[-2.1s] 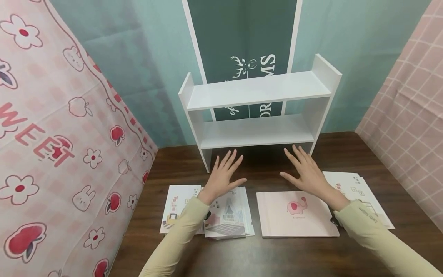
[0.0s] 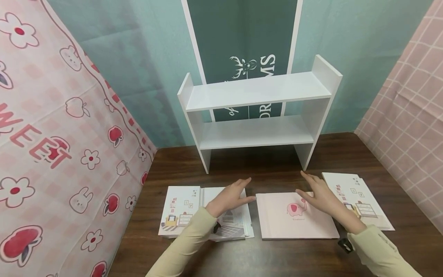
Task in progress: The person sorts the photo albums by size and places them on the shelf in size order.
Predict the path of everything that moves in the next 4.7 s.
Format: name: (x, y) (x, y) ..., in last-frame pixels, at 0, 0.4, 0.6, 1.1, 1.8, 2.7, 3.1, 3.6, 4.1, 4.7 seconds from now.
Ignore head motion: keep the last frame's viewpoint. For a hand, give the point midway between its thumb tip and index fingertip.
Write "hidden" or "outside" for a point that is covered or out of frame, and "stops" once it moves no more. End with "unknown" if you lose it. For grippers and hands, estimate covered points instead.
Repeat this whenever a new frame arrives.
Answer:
left hand: (258, 189) (260, 194) (261, 196) (264, 203) (267, 208) (269, 207) (270, 208) (268, 205) (265, 207) (262, 205)
right hand: (306, 182) (307, 185) (307, 187) (309, 192) (310, 200) (315, 203) (313, 205) (313, 206) (313, 205) (316, 206)

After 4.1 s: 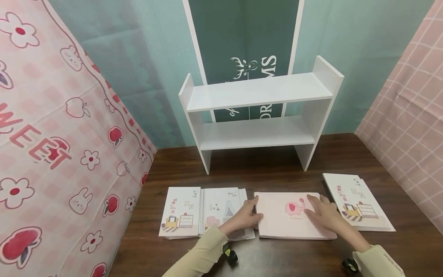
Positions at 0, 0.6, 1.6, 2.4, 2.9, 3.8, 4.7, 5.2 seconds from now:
stack of pink elephant photo albums: (293, 215) (291, 214) (287, 214) (286, 212) (285, 209) (284, 205) (280, 200) (279, 198)
left hand: (266, 208) (263, 206) (259, 205) (256, 204) (254, 202) stops
right hand: (314, 206) (317, 207) (316, 206) (312, 204) (312, 200) (313, 198) (308, 198) (308, 198)

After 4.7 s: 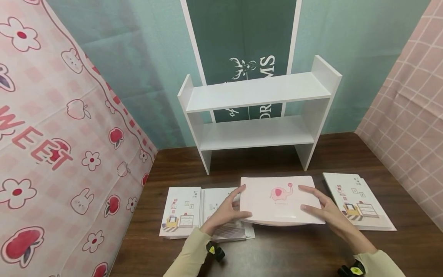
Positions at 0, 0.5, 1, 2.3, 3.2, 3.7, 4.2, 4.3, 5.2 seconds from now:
stack of pink elephant photo albums: (280, 199) (279, 197) (277, 197) (275, 194) (274, 189) (273, 186) (271, 186) stops
left hand: (254, 201) (251, 200) (250, 198) (246, 195) (244, 194) (243, 192) (241, 191) stops
right hand: (308, 198) (307, 198) (307, 198) (308, 204) (314, 195) (310, 197) (307, 196) (307, 195) (306, 188)

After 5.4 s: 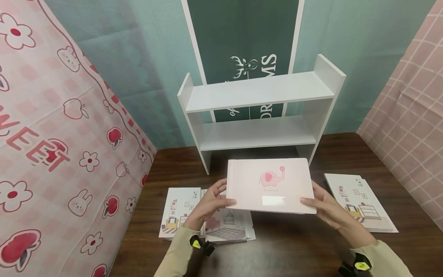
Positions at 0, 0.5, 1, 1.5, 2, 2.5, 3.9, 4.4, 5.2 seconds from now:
stack of pink elephant photo albums: (270, 185) (268, 183) (267, 180) (265, 177) (263, 175) (261, 171) (249, 161) (247, 158) (245, 152)
left hand: (238, 192) (236, 190) (234, 187) (232, 186) (230, 183) (226, 179) (213, 173) (212, 169) (209, 165)
right hand: (308, 188) (307, 186) (306, 182) (304, 180) (303, 178) (301, 174) (289, 163) (287, 160) (286, 155)

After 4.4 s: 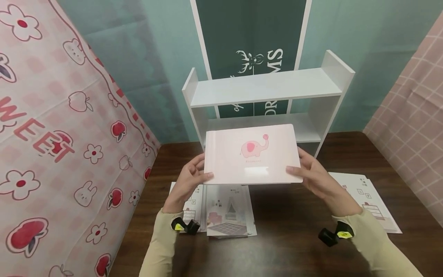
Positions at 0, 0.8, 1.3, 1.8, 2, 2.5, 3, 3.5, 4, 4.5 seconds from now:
stack of pink elephant photo albums: (251, 155) (249, 149) (247, 145) (245, 141) (245, 139) (244, 134) (242, 131) (239, 127) (237, 124) (236, 121)
left hand: (216, 165) (212, 161) (209, 157) (207, 152) (207, 151) (206, 146) (203, 142) (201, 138) (198, 134) unknown
right hand: (292, 158) (291, 152) (288, 148) (286, 142) (286, 141) (285, 136) (282, 132) (281, 127) (278, 123) (277, 119)

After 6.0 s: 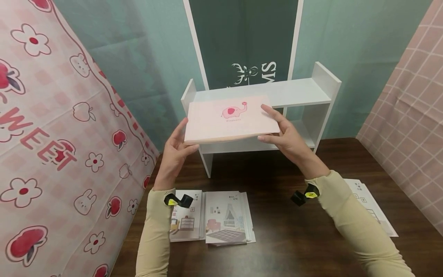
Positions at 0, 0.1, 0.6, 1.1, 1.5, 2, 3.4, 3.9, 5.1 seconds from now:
stack of pink elephant photo albums: (231, 119) (231, 119) (230, 119) (230, 119) (229, 118) (228, 117) (225, 111) (225, 109) (225, 106)
left hand: (194, 132) (195, 132) (196, 133) (196, 133) (196, 131) (195, 130) (192, 124) (192, 122) (193, 117)
right hand: (266, 121) (266, 122) (264, 124) (265, 127) (266, 127) (266, 125) (259, 118) (258, 117) (257, 112)

